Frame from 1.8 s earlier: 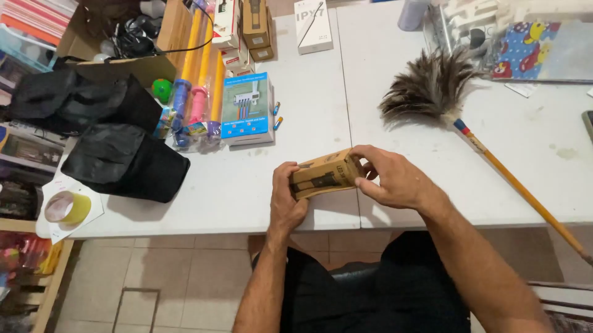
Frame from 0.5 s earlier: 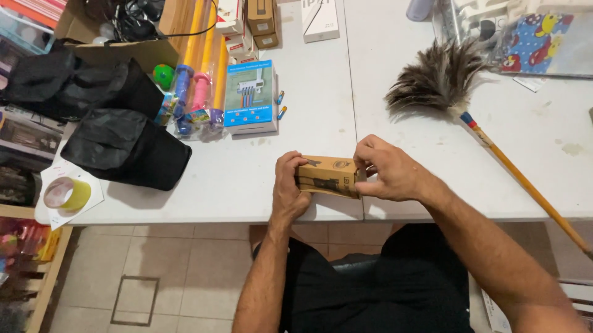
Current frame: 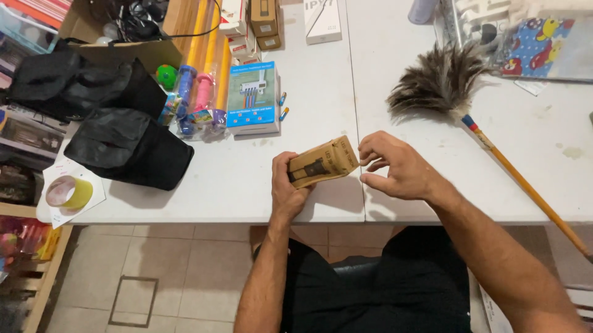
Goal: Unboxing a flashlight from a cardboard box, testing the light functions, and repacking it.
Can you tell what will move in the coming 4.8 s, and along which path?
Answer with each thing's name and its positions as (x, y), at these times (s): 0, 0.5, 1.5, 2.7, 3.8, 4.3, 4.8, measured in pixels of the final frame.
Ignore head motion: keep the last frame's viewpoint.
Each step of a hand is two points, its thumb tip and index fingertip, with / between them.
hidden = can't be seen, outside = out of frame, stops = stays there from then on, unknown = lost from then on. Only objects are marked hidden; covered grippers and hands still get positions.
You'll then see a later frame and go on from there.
brown cardboard flashlight box: (322, 163) (344, 148) (372, 170) (374, 168) (388, 177) (387, 175) (379, 170)
left hand: (315, 182)/(297, 156) (354, 189)/(324, 160) (332, 178)/(335, 157) (326, 173)/(334, 160) (350, 181)/(343, 184) (348, 188)/(344, 184) (335, 182)/(334, 173)
right hand: (364, 177)/(362, 159) (323, 189)/(340, 149) (396, 163)/(390, 147) (404, 154)/(397, 145) (422, 153)/(407, 149) (421, 149)/(403, 143) (418, 150)/(404, 140)

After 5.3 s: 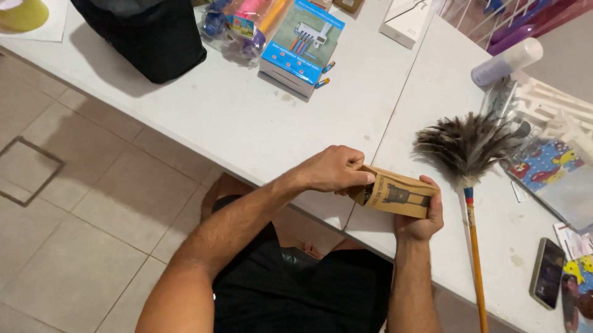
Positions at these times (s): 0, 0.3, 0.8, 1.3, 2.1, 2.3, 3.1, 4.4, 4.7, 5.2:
brown cardboard flashlight box: (398, 193) (404, 196) (420, 199) (438, 229) (455, 200) (441, 164) (431, 199) (591, 299) stops
black flashlight: hidden hidden (392, 182) (404, 181) (375, 184) (367, 184) (326, 162) (342, 270) (347, 294) (396, 272)
left hand: (366, 178)/(348, 177) (362, 174)/(373, 170) (379, 189)/(376, 190) (389, 200)/(386, 203) (388, 194)/(388, 164) (365, 196)/(376, 158) (301, 164)/(318, 139) (336, 213)/(372, 203) (325, 188)/(367, 185) (381, 223)/(388, 219)
right hand: (438, 195)/(424, 177) (444, 194)/(421, 174) (451, 200)/(437, 183) (463, 210)/(443, 206) (491, 160)/(502, 126) (499, 131)/(494, 114) (463, 216)/(455, 220) (349, 264)/(328, 255) (357, 271)/(322, 272) (363, 325)/(419, 262)

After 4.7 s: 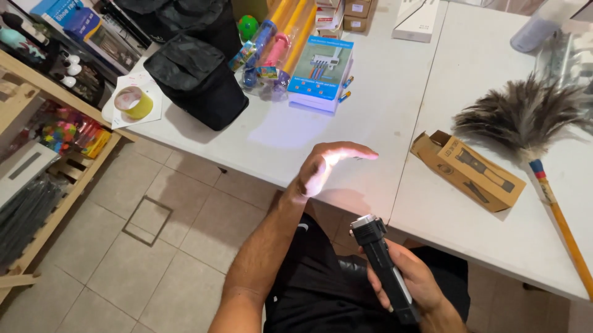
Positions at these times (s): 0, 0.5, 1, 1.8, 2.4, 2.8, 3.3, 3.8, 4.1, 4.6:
black flashlight: (385, 268) (411, 229) (516, 230) outside outside outside outside (540, 123) (451, 136) (371, 203)
left hand: (320, 159)/(370, 157) (391, 188)/(401, 186) (338, 157)/(337, 149) (347, 165)/(345, 161) (347, 166)/(347, 162) (349, 165)/(347, 161) (349, 165)/(348, 161) (352, 164)/(349, 159) (354, 162)/(348, 158) (380, 184)/(371, 139)
right hand: (389, 244)/(359, 251) (384, 279)/(425, 212) (476, 217)/(523, 207) outside outside outside outside (554, 135)/(549, 92) (478, 121)/(443, 122) (380, 190)/(364, 175)

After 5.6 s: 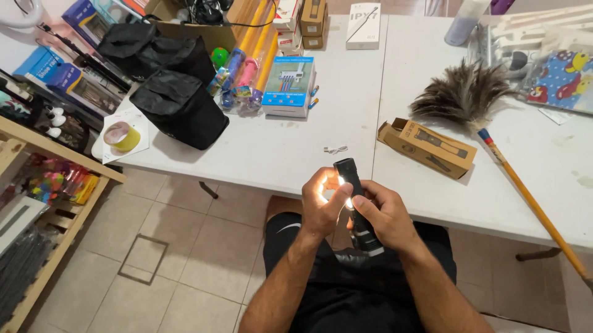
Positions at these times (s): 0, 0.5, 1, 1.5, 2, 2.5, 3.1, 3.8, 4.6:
black flashlight: (358, 207) (355, 203) (338, 211) (330, 190) (385, 165) (382, 164) (375, 175) (368, 172) (369, 189)
left hand: (350, 183)/(346, 182) (368, 217)/(354, 191) (294, 168)/(340, 185) (276, 158)/(319, 165) (370, 198)/(355, 182) (359, 185)/(377, 195) (353, 208)/(364, 205) (348, 208)/(353, 201) (359, 192)/(351, 197)
right hand: (354, 200)/(343, 192) (355, 214)/(349, 192) (339, 239)/(340, 197) (385, 199)/(342, 183) (400, 163)/(389, 151) (395, 153)/(375, 146) (381, 170)/(364, 166) (366, 186)/(367, 173) (359, 190)/(375, 179)

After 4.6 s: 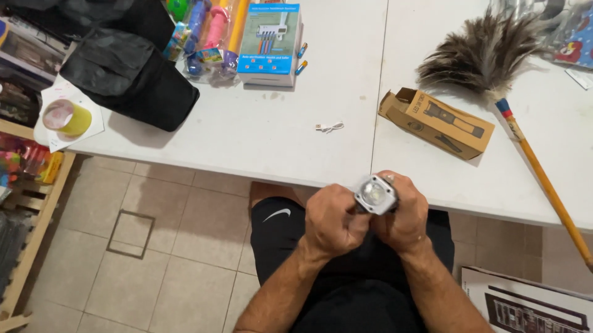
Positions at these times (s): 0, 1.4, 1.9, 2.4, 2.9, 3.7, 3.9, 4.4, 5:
brown cardboard flashlight box: (443, 125) (439, 132) (445, 161) (455, 181) (440, 87) (349, 166) (350, 168) (326, 202) (297, 198)
black flashlight: (376, 197) (500, 151) (479, 149) (488, 147) (526, 38) (414, 226) (411, 234) (412, 267) (360, 214)
left hand: (366, 207)/(354, 209) (404, 133)/(399, 121) (425, 179)/(417, 185) (428, 207)/(418, 220) (396, 202)/(396, 188) (320, 156)/(303, 136) (316, 165)/(298, 139) (285, 213)/(267, 160) (259, 207)/(244, 155)
right hand: (363, 194)/(382, 181) (482, 135)/(493, 142) (457, 165)/(460, 154) (495, 170)/(505, 147) (481, 91)/(494, 35) (365, 224)/(398, 193) (362, 233)/(397, 201) (369, 251)/(388, 241) (357, 219)/(343, 193)

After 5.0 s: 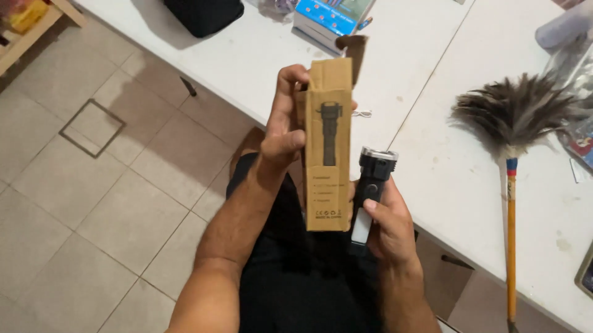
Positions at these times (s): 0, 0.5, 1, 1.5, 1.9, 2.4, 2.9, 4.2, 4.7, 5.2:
brown cardboard flashlight box: (329, 153) (319, 146) (310, 146) (301, 145) (303, 146) (328, 139) (359, 143) (327, 118) (374, 135) (406, 134)
black flashlight: (371, 196) (367, 173) (367, 177) (364, 181) (367, 184) (376, 181) (407, 183) (361, 100) (480, 148) (536, 189)
small white charging cable: (362, 114) (362, 114) (362, 114) (362, 114) (362, 114) (362, 114) hidden hidden (448, 142) hidden
left hand: (302, 140)/(306, 81) (296, 141)/(297, 81) (289, 138)/(290, 83) (280, 136)/(280, 83) (281, 129)/(288, 86) (321, 129)/(306, 80) (335, 136)/(337, 89) (323, 142)/(320, 143) (356, 142)/(363, 142) (368, 146)/(406, 136)
right hand: (368, 199)/(360, 171) (359, 182)/(387, 148) (348, 196)/(371, 154) (353, 199)/(357, 164) (363, 196)/(356, 167) (362, 206)/(363, 168) (385, 198)/(407, 164) (368, 118)/(373, 101) (435, 147)/(465, 131) (540, 202)/(535, 157)

